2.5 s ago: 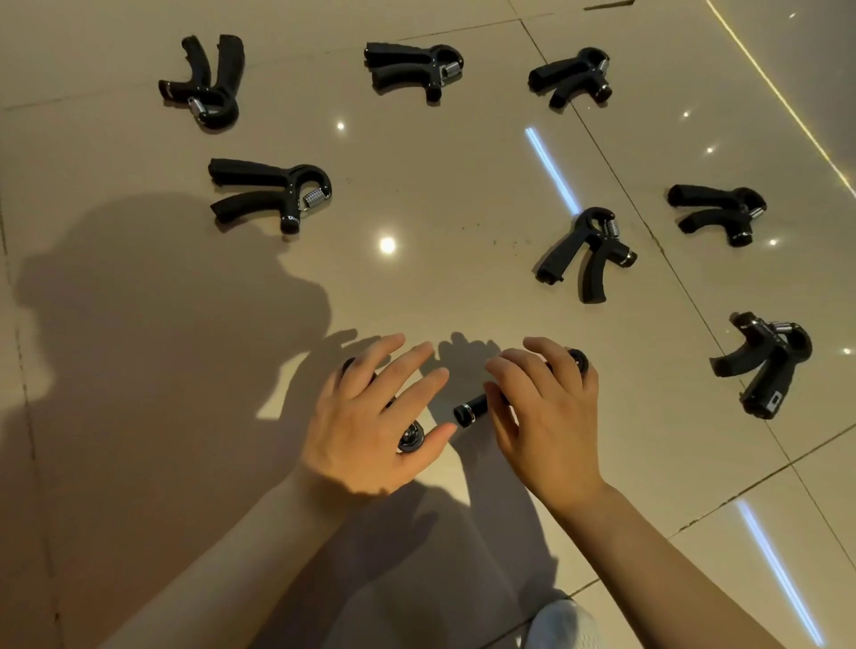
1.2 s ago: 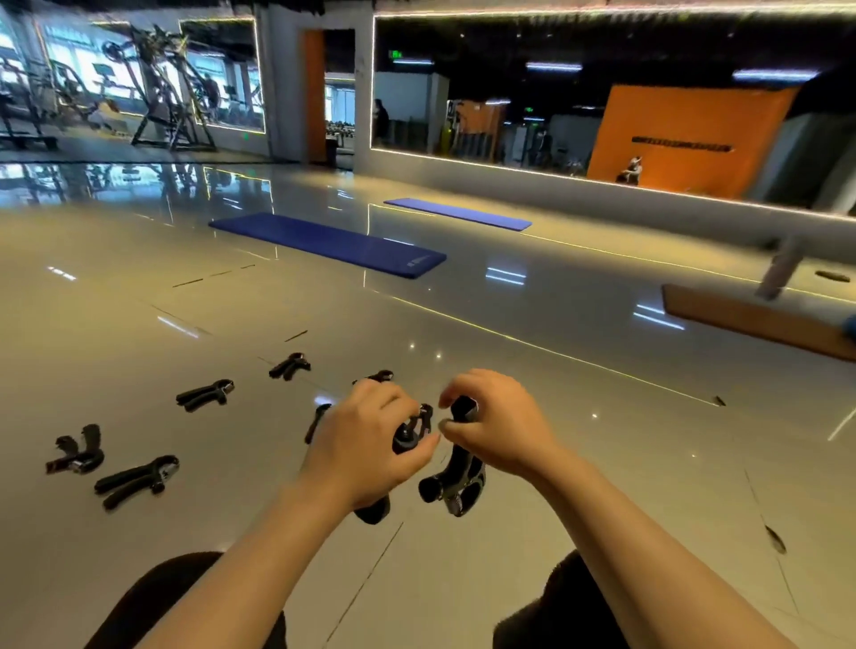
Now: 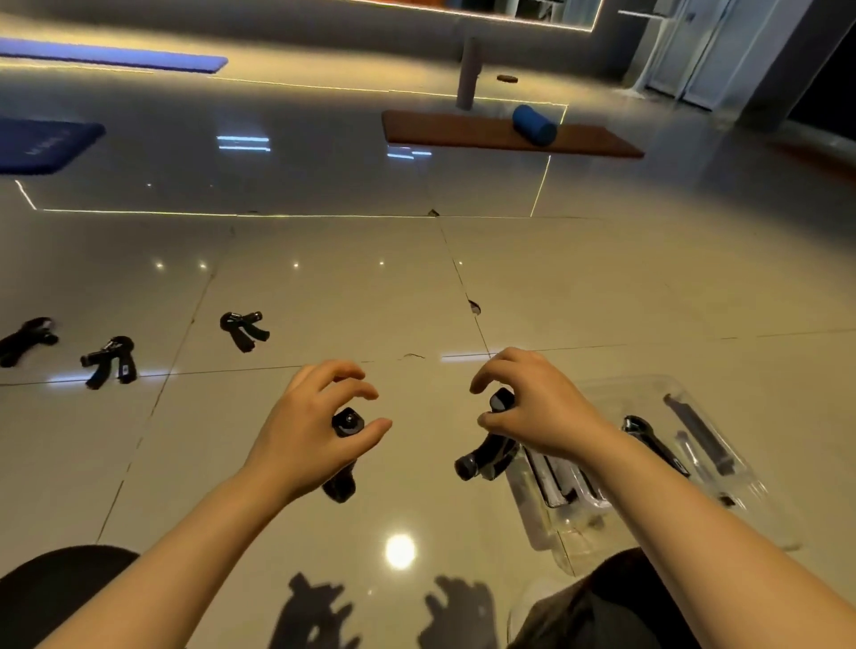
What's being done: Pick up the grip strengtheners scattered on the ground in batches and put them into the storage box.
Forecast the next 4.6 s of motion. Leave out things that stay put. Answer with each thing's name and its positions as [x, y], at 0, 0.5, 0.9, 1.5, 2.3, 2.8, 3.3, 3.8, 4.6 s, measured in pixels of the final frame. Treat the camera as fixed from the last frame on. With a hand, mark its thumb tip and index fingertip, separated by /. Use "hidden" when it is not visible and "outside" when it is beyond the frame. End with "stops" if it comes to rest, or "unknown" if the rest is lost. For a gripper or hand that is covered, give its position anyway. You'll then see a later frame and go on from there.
black grip strengthener: [344, 452] [511, 533] [769, 615] [800, 502] [830, 440] [735, 441] [635, 464] stops
black grip strengthener: [492, 442] [608, 493] [675, 504] [835, 473] [790, 422] [744, 417] [661, 442] [644, 452] [624, 456]
left hand: [390, 423]/[377, 404] [536, 484]/[497, 471] [765, 480]/[687, 456] [797, 447]/[748, 428] [833, 414]/[756, 398] [728, 428]/[692, 402] [640, 462]/[617, 450] [633, 459]/[609, 459] [634, 460]/[608, 451]
right hand: [476, 417]/[466, 389] [591, 459]/[598, 449] [668, 461]/[671, 453] [826, 434]/[839, 438] [783, 399]/[782, 396] [730, 399]/[720, 387] [644, 427]/[647, 416] [638, 441]/[622, 429] [609, 415]/[612, 419]

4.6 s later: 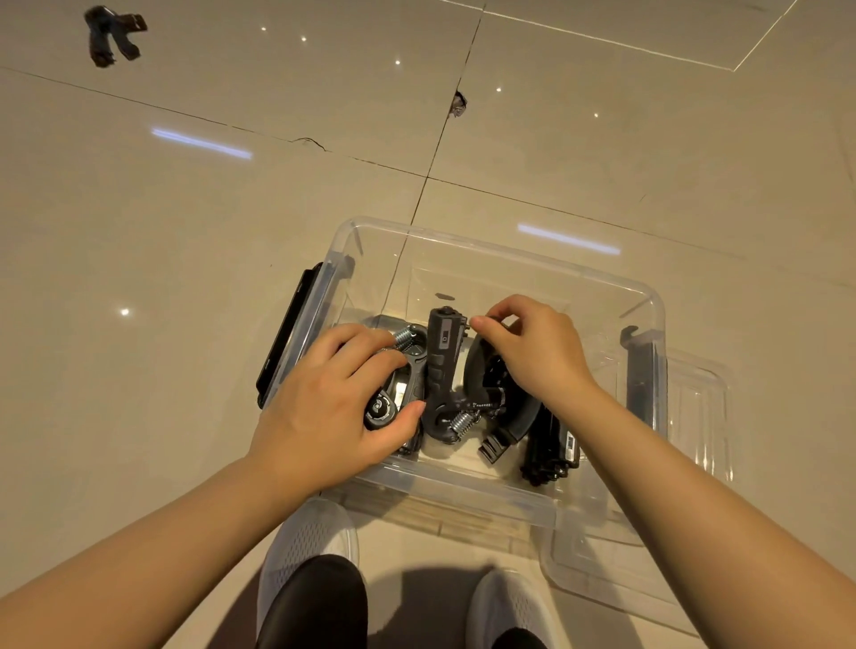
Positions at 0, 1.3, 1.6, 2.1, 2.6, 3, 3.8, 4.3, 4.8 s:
black grip strengthener: [383, 404] [367, 385] [393, 363] [392, 366] [395, 370] [396, 373] [389, 378] stops
left hand: [417, 396]/[399, 363] [418, 390]/[377, 287] [358, 362]/[334, 297] [345, 364]/[348, 325] [347, 367]/[343, 320] [350, 371]/[341, 313] [368, 387]/[356, 320] unknown
right hand: [470, 310]/[484, 320] [385, 401]/[362, 360] [433, 377]/[402, 365] [421, 402]/[392, 397] [432, 426]/[402, 414] [436, 427]/[401, 392] [483, 411]/[463, 325] unknown

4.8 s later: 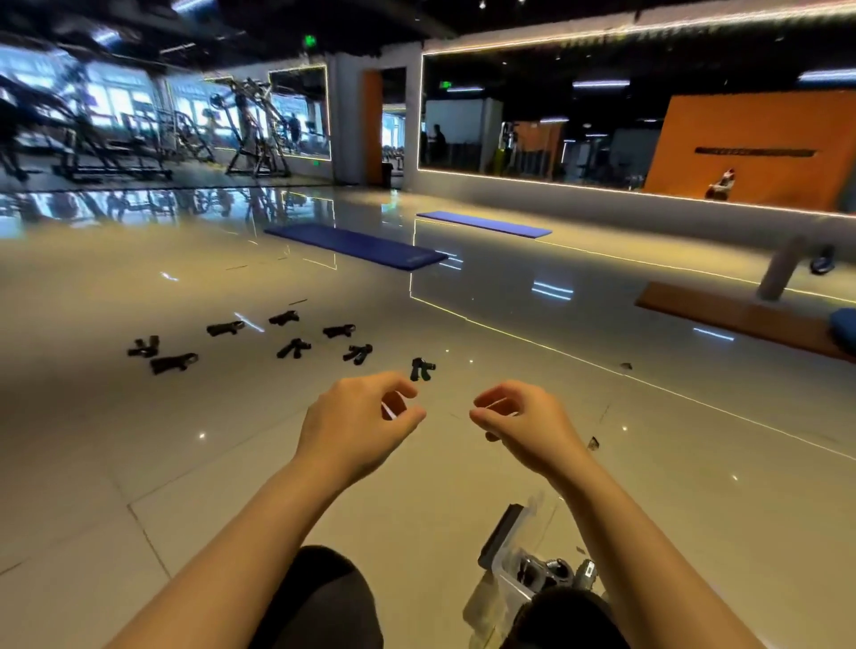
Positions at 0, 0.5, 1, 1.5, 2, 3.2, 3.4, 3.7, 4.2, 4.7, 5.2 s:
black grip strengthener with counter: [357, 353] [357, 353] [357, 353] [357, 353] [357, 353] [359, 358] [358, 359] [351, 356] [332, 313] [322, 304] [305, 308]
black grip strengthener: [423, 368] [423, 368] [423, 368] [423, 368] [423, 368] [421, 370] [420, 371] [398, 359] [368, 299] [367, 296] [342, 308]
left hand: [427, 400]/[421, 386] [262, 408]/[254, 390] [252, 361]/[249, 354] [330, 316]/[322, 307] [330, 306]/[323, 300] [362, 361]/[356, 354] [363, 363]/[357, 355] [356, 349]/[351, 344] [339, 296]/[336, 294] [332, 279]/[326, 284] [314, 277]/[308, 280]
right hand: [467, 411]/[470, 406] [328, 415]/[336, 400] [318, 343]/[328, 333] [337, 313]/[345, 309] [357, 318]/[366, 311] [405, 374]/[422, 369] [407, 376]/[421, 369] [391, 356]/[402, 354] [361, 281]/[365, 284] [355, 275]/[360, 276] [328, 289]/[334, 290]

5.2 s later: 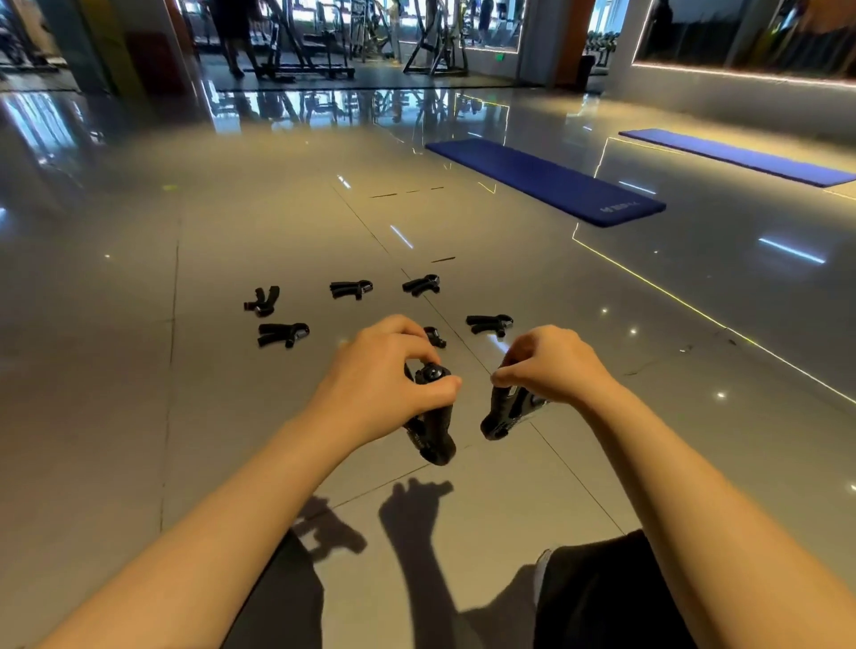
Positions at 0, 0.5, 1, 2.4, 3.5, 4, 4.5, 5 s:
black grip strengthener with counter: [429, 412] [342, 401] [368, 496] hidden hidden hidden hidden hidden
black grip strengthener: [512, 405] [445, 386] [511, 550] hidden hidden hidden hidden hidden
left hand: [461, 379]/[446, 366] [359, 378]/[356, 372] [401, 479]/[396, 458] unknown
right hand: [490, 375]/[503, 371] [441, 378]/[451, 369] [505, 502]/[522, 493] unknown

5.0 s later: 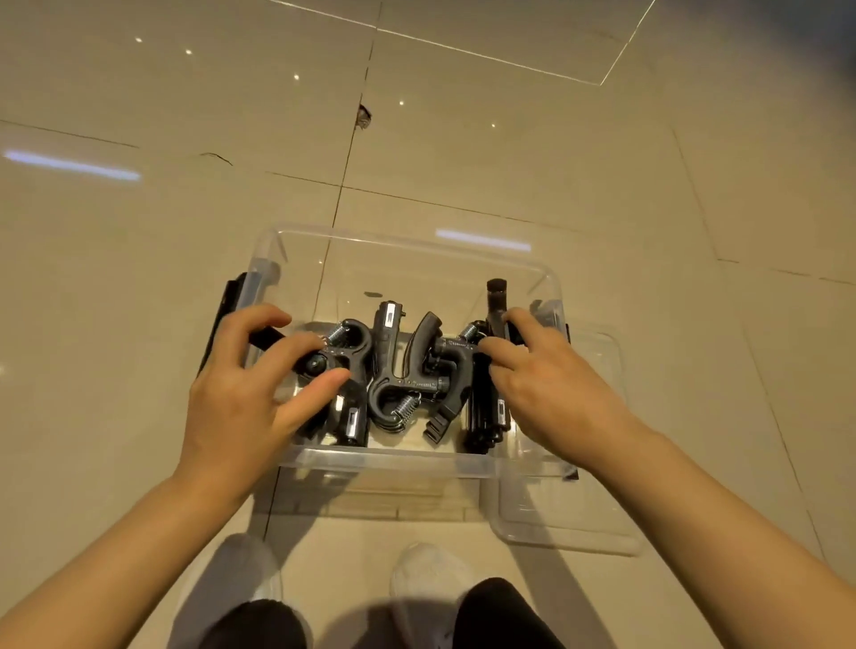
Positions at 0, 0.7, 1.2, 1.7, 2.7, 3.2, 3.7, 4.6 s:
black grip strengthener with counter: [301, 367] [303, 376] [337, 372] [402, 349] [360, 363] [355, 366] [395, 358] [398, 367]
black grip strengthener: [498, 355] [473, 369] [474, 377] stops
left hand: [342, 360]/[319, 346] [333, 365]/[322, 341] [366, 352]/[358, 327] [311, 364]/[303, 311] [293, 363]/[297, 332] [294, 363]/[298, 335] [290, 363]/[295, 339] [293, 365]/[295, 343]
right hand: [534, 395]/[529, 395] [484, 413]/[453, 410] [366, 395]/[364, 333] [427, 329]/[429, 297] [340, 340]/[361, 294] [361, 383]/[338, 325] [408, 385]/[402, 366] [406, 403]/[414, 387]

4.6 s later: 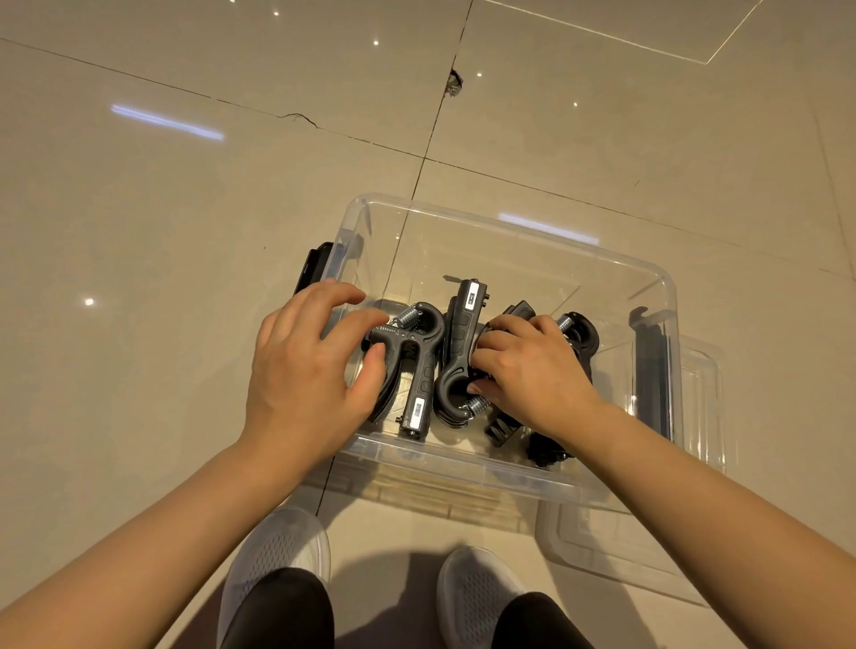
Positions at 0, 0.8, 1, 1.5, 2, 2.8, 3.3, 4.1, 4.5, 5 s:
left hand: [374, 344]/[377, 320] [399, 362]/[386, 327] [411, 366]/[389, 326] unknown
right hand: [477, 396]/[488, 380] [570, 411]/[565, 417] [576, 412]/[566, 421] [607, 471]/[572, 410] unknown

